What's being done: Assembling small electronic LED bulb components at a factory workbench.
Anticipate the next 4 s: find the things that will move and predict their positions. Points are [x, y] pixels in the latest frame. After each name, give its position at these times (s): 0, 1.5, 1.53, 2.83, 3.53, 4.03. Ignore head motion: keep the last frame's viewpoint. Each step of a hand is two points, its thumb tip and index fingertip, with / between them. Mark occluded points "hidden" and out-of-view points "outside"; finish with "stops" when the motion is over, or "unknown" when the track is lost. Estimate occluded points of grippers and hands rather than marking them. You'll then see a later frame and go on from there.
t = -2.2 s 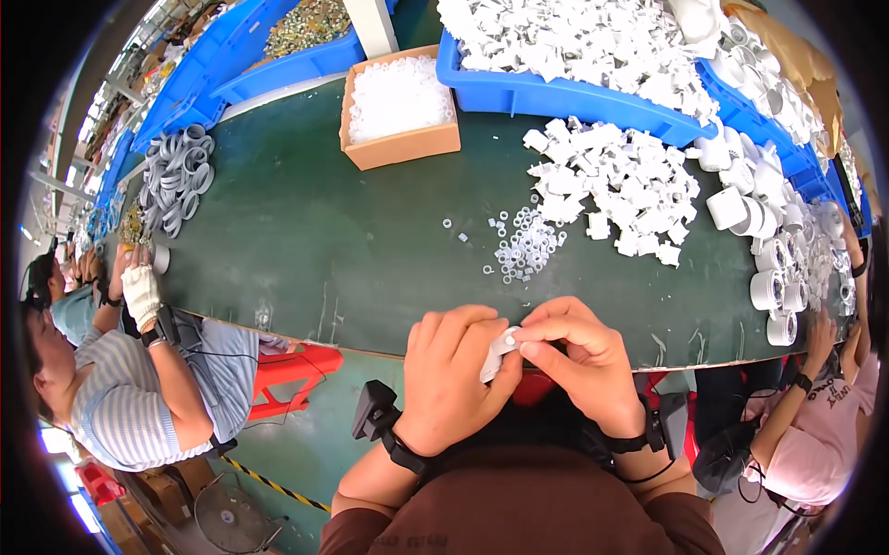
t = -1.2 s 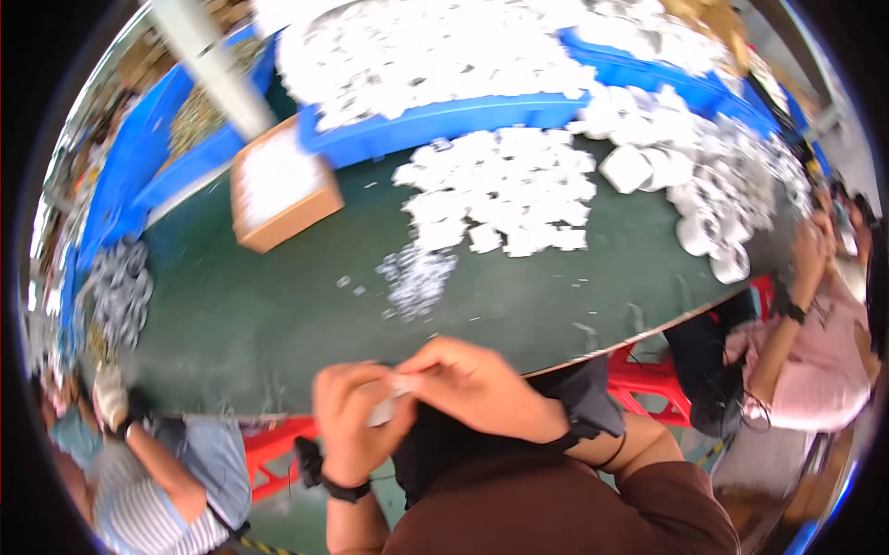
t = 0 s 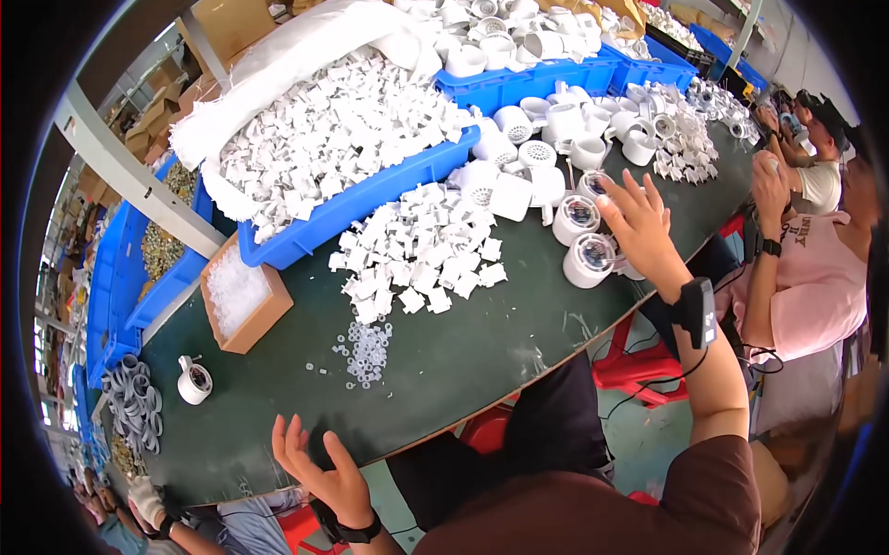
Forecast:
white cylindrical lamp housing: [589, 259] [409, 422] [410, 423] [404, 438] [439, 463] [429, 456]
small white plastic hinge cover: hidden hidden hidden [415, 286] [414, 436] [410, 421]
left hand: [323, 439]/[292, 420] [398, 433]/[357, 407] [398, 435]/[359, 408] [373, 436]/[373, 427] [405, 456]/[412, 446] [383, 449]/[395, 439]
right hand: [600, 207]/[605, 186] [409, 434]/[377, 396] [406, 434]/[377, 404] [424, 299]/[423, 289] [427, 432]/[394, 430] [425, 429]/[390, 414]

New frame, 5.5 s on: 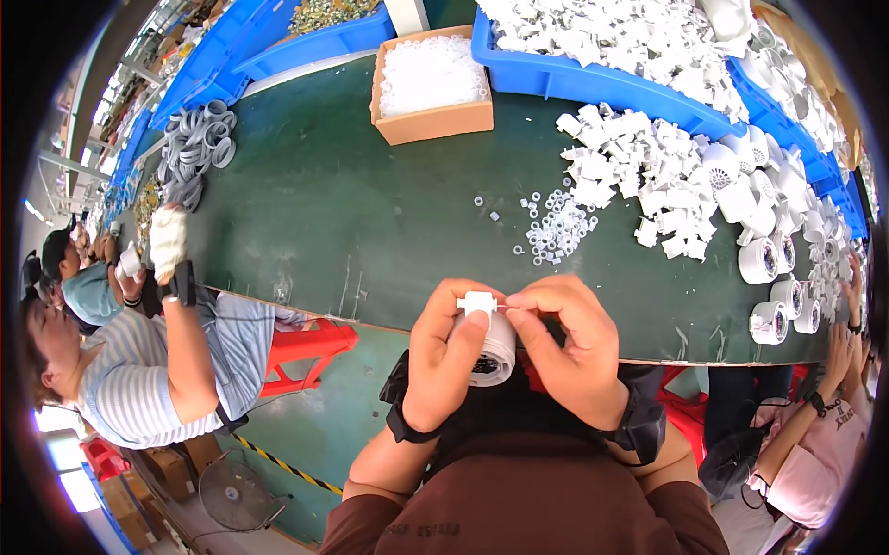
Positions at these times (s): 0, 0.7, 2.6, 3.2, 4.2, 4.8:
white cylindrical lamp housing: [488, 350] [487, 326] [234, 140] stops
white cylindrical lamp housing: [757, 261] [757, 261] [758, 257] [590, 318] [514, 352] [498, 338]
small white plastic hinge cover: [478, 302] [499, 303] hidden hidden hidden hidden
left hand: [481, 316]/[491, 291] [493, 319]/[495, 287] [448, 300]/[437, 262] [569, 355]/[572, 286] [516, 341]/[518, 327] [508, 325]/[513, 317]
right hand: [520, 315]/[515, 302] [537, 265]/[527, 253] [739, 263]/[771, 245] [580, 353]/[602, 297] [528, 337]/[524, 326] [605, 205]/[576, 185]

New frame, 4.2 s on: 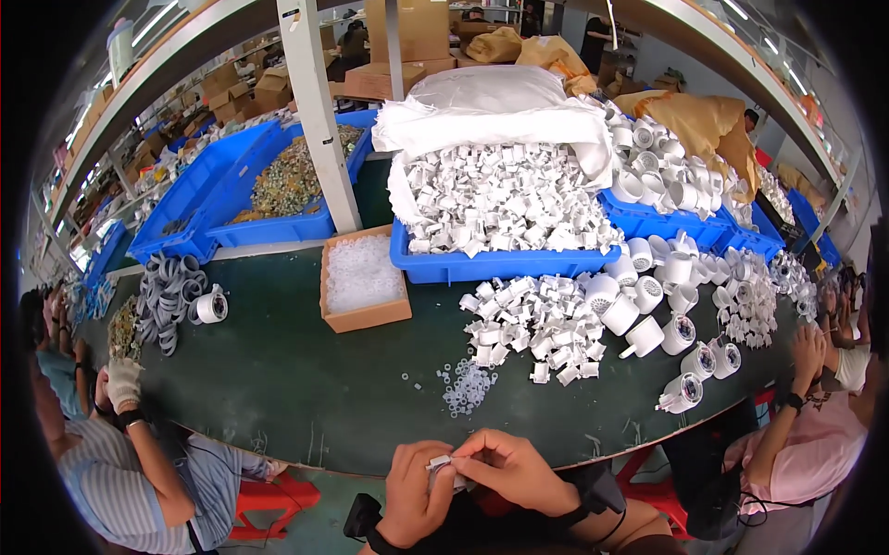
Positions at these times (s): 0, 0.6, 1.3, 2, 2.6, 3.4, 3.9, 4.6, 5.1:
white cylindrical lamp housing: [447, 475] [432, 466] [461, 474] [450, 473] [432, 450] [427, 459] [429, 458] [457, 463] [457, 464]
small white plastic hinge cover: hidden [487, 320] [470, 439] [476, 438] [445, 448] [434, 445] [446, 445] [465, 453] [386, 416]
left hand: [449, 468]/[448, 457] [441, 457]/[443, 451] [459, 460]/[468, 454] [447, 457]/[463, 452] [429, 454]/[429, 425] [437, 451]/[429, 435] [444, 452]/[433, 436] [465, 457]/[458, 439] [462, 458]/[454, 446]
right hand: [458, 464]/[454, 457] [505, 355]/[479, 346] [482, 442]/[461, 422] [478, 450]/[463, 419] [447, 463]/[438, 430] [427, 378]/[410, 362] [462, 389]/[450, 379] [478, 449]/[464, 440] [473, 442]/[465, 435]

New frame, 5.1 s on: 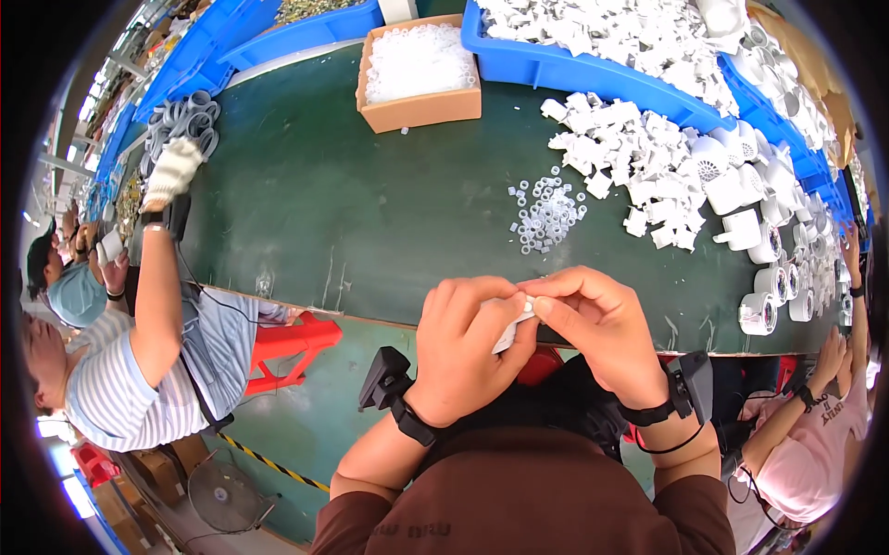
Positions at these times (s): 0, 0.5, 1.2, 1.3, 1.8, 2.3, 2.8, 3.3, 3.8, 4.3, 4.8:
white cylindrical lamp housing: [511, 327] [326, 224] [231, 152] stops
white cylindrical lamp housing: [757, 314] [757, 314] [757, 314] [757, 314] [757, 314] [747, 318] [547, 319] [516, 349] [519, 325] [514, 339] [516, 345]
small white plastic hinge cover: [426, 253] [351, 207] [248, 133] stops
left hand: [519, 321]/[517, 304] [389, 255]/[308, 208] [403, 262]/[378, 232] [408, 258]/[385, 229] [398, 257]/[384, 232] [471, 295]/[480, 275] [543, 346]/[527, 295] [517, 339]/[523, 309] [511, 316]/[516, 300] [515, 328]/[517, 316] [513, 330]/[522, 321]
right hand: [541, 303]/[531, 291] [497, 204]/[493, 194] [466, 199]/[461, 189] [520, 230]/[516, 217] [673, 249]/[679, 242] [734, 319]/[759, 301] [565, 341]/[557, 286] [516, 347]/[512, 314] [533, 308]/[532, 299] [582, 311]/[582, 291] [667, 250]/[662, 218]

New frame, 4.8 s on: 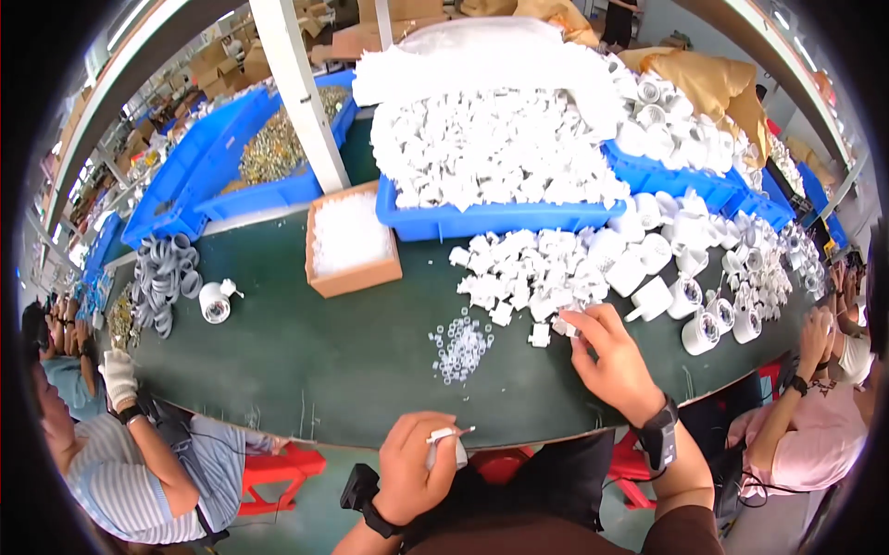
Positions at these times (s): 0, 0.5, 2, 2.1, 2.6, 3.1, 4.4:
white cylindrical lamp housing: [446, 450] [469, 470] [423, 443] [424, 443] [435, 435] [437, 436] [249, 262]
small white plastic hinge cover: [565, 326] [486, 429] [432, 432] [432, 432] [449, 417] [447, 424] [258, 243]
left hand: [446, 439]/[454, 432] [476, 454]/[485, 445] [443, 437]/[433, 414] [437, 438]/[428, 416] [445, 430]/[445, 406] [451, 431]/[444, 411] [347, 395]/[321, 361]
right hand: [579, 344]/[565, 320] [496, 441]/[480, 418] [462, 433]/[455, 408] [469, 426]/[461, 402] [482, 377]/[480, 371] [466, 420]/[458, 411] [669, 332]/[699, 303]

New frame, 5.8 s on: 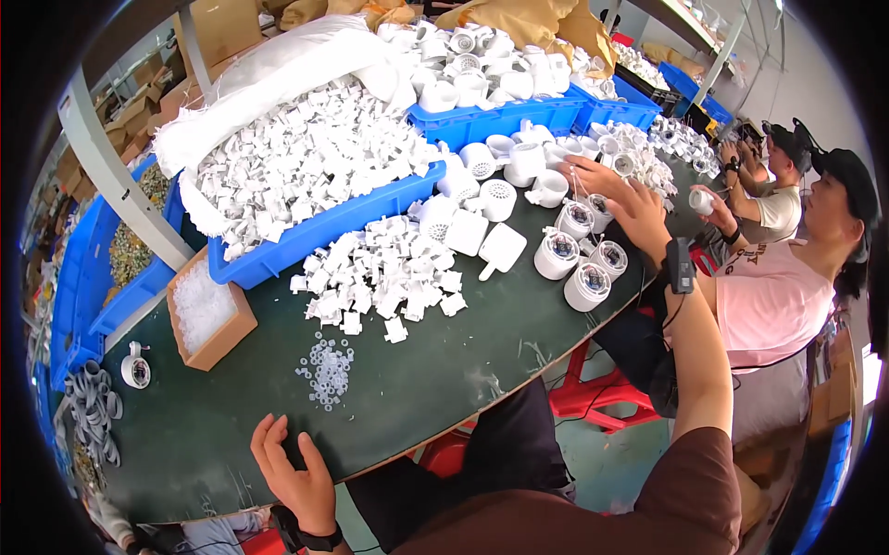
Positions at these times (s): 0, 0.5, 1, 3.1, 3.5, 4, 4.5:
white cylindrical lamp housing: [607, 259] [607, 259] [609, 254] [366, 470] [358, 468] [381, 480] [376, 488]
small white plastic hinge cover: [396, 330] [396, 330] [396, 330] [396, 330] [401, 322] [366, 430] [362, 435]
left hand: [298, 438]/[283, 421] [300, 443]/[285, 425] [300, 440]/[288, 425] [374, 460]/[363, 450] [359, 452]/[350, 447] [351, 453]/[372, 450] [343, 458]/[364, 454]
right hand: [617, 202]/[620, 185] [582, 215]/[588, 209] [613, 258]/[614, 237] [384, 456]/[370, 449] [399, 328]/[403, 313] [384, 421]/[356, 412] [386, 426]/[358, 425]

